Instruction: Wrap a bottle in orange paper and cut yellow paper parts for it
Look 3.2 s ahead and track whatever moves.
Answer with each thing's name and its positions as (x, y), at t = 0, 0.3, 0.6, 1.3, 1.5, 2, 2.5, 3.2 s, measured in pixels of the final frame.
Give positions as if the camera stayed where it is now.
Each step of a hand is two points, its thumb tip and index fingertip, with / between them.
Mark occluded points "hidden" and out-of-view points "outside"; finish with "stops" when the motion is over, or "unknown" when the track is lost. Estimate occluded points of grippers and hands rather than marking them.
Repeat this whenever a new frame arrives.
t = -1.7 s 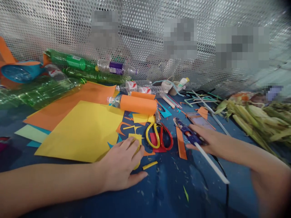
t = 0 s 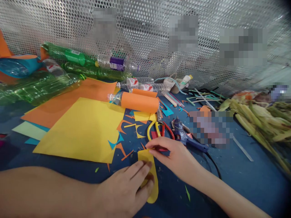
thin yellow paper strip: (146, 150) (145, 151) (150, 160) (147, 156) (146, 155) (144, 152) stops
right hand: (152, 149)/(147, 149) (153, 148)/(149, 150) (158, 159)/(154, 159) (156, 156)/(152, 158) (152, 152)/(146, 153) (151, 152)/(146, 155) stops

